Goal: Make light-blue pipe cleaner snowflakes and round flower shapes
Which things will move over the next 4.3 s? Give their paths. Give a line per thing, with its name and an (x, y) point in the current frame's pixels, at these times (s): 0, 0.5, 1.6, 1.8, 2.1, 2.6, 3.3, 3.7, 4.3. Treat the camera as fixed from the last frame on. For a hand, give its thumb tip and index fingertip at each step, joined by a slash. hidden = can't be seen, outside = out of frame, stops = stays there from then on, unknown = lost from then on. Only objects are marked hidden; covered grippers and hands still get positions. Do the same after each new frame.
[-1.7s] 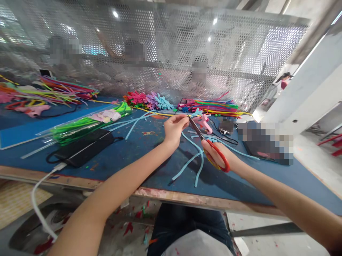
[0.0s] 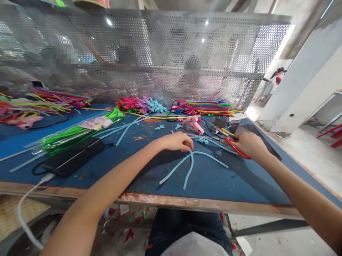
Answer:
red and yellow handled scissors: (229, 139) (231, 158) (239, 159) stops
light-blue pipe cleaner: (192, 155) (201, 141) (194, 147) (198, 148) (201, 146) (204, 148) (201, 148) (204, 151) (202, 155)
left hand: (192, 152)/(194, 152) (201, 151)/(199, 154) (195, 139)/(195, 136) (200, 145)/(200, 145) (204, 151)/(202, 153) (202, 146)/(200, 137) (202, 146)/(201, 145) (198, 140)/(198, 140) (201, 144)/(203, 142)
right hand: (225, 141)/(237, 146) (228, 156)/(230, 152) (204, 145)/(200, 150) (207, 143)/(203, 145) (205, 145)/(201, 147) (204, 144)/(203, 149) (204, 148)/(201, 148) (207, 142)/(207, 145) (206, 143)/(204, 148)

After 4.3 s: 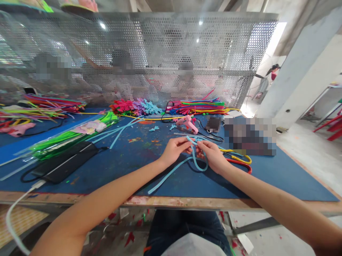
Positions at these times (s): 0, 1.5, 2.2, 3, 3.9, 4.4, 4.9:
light-blue pipe cleaner: (194, 155) (185, 159) (193, 149) (199, 145) (203, 139) stops
left hand: (193, 143)/(196, 141) (195, 150)/(195, 157) (197, 152)/(198, 155) (198, 154)/(199, 154) (192, 141)/(198, 143) (198, 154)/(197, 150) (195, 150)/(192, 157)
right hand: (198, 142)/(197, 148) (195, 147)/(196, 148) (200, 142)/(200, 143) (212, 132)/(212, 134) (222, 125)/(219, 129) (220, 127)/(218, 130) (218, 128)/(217, 131)

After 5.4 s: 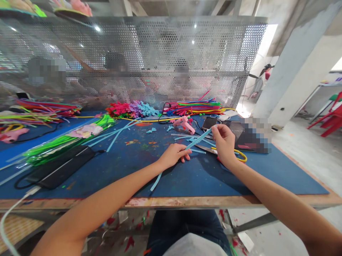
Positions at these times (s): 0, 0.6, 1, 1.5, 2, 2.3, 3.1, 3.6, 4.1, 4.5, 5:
light-blue pipe cleaner: (198, 141) (198, 141) (196, 141) (196, 145) (199, 149) (202, 169) (195, 147) (196, 149) (197, 149) (201, 176) (199, 147)
left hand: (192, 151)/(191, 158) (194, 152)/(194, 159) (195, 151)/(195, 159) (193, 154)/(192, 147) (191, 152)/(192, 154) (187, 160)/(186, 163) (189, 150)/(190, 146) (188, 153)/(190, 151) (191, 156)/(187, 159) (192, 159)/(183, 160) (191, 144)/(190, 144)
right hand: (214, 128)/(213, 129) (217, 126)/(216, 128) (193, 144)/(196, 148) (194, 144)/(197, 150) (194, 152)/(196, 154) (192, 166)/(196, 170) (197, 147)/(201, 151) (195, 152)/(200, 155) (193, 154)/(197, 157) (195, 167)/(199, 170) (192, 147)/(189, 150)

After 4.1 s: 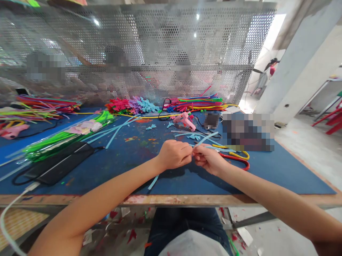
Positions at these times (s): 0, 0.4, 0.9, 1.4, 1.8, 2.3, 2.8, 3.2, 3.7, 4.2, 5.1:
light-blue pipe cleaner: (197, 146) (201, 174) (199, 145) (193, 149) (191, 160) (192, 144) (192, 145) (191, 142) stops
left hand: (190, 153)/(187, 156) (192, 157)/(182, 158) (191, 141)/(190, 141) (191, 144)/(192, 146) (190, 162)/(190, 164) (192, 147)/(191, 145) (192, 148)/(192, 147) (192, 151)/(191, 147) (192, 149)/(190, 147) (193, 147)/(190, 148) (192, 146)/(192, 145)
right hand: (193, 151)/(197, 154) (194, 165)/(199, 168) (192, 144)/(189, 147) (195, 148)/(190, 148) (192, 160)/(191, 157) (194, 144)/(194, 145) (195, 146)/(194, 146) (194, 146)/(195, 143) (201, 143)/(194, 145) (194, 142)/(194, 144) (192, 144)/(192, 144)

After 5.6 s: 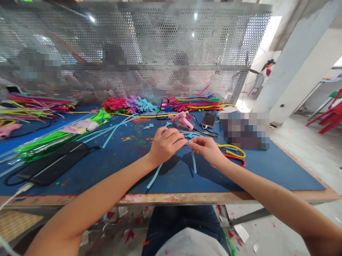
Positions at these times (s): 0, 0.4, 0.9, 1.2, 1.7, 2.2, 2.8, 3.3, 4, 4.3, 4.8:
left hand: (183, 144)/(188, 144) (188, 147)/(190, 147) (185, 137)/(193, 144) (189, 142)/(193, 144) (187, 138)/(193, 149) (190, 143)/(190, 154) (190, 142)/(189, 152) (189, 141)/(191, 150) (187, 150)/(190, 151) (183, 148)/(190, 146) (190, 147)/(190, 152)
right hand: (189, 145)/(190, 148) (190, 148)/(189, 151) (194, 140)/(193, 140) (193, 141)/(192, 140) (192, 143)/(191, 144) (189, 147)/(189, 147) (190, 146)/(189, 146) (191, 143)/(192, 147) (191, 140)/(194, 155) (192, 143)/(194, 149) (190, 145)/(194, 152)

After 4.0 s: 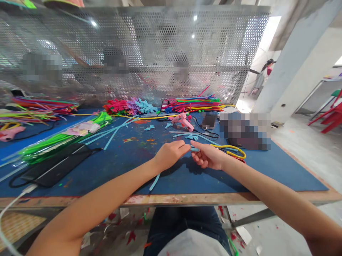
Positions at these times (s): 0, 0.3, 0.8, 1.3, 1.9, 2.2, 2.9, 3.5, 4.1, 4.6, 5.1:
light-blue pipe cleaner: (192, 149) (192, 148) (187, 151) (184, 152) (192, 154) (192, 153) (188, 148) (187, 145) stops
left hand: (187, 151)/(190, 152) (184, 149)/(190, 147) (190, 148)/(190, 153) (190, 148)/(185, 154) (186, 156)/(186, 156) (186, 155)/(190, 153) (188, 151)/(189, 150) (188, 146)/(187, 148) (189, 147)/(189, 143) (190, 146)/(189, 144) (191, 148)/(187, 143)
right hand: (191, 141)/(194, 156) (192, 144)/(194, 150) (190, 146)/(194, 153) (190, 152)/(189, 150) (189, 151)/(193, 159) (192, 152)/(194, 155) (190, 151)/(193, 155) (191, 148)/(191, 151) (190, 145)/(189, 150) (192, 144)/(188, 142) (191, 145)/(192, 147)

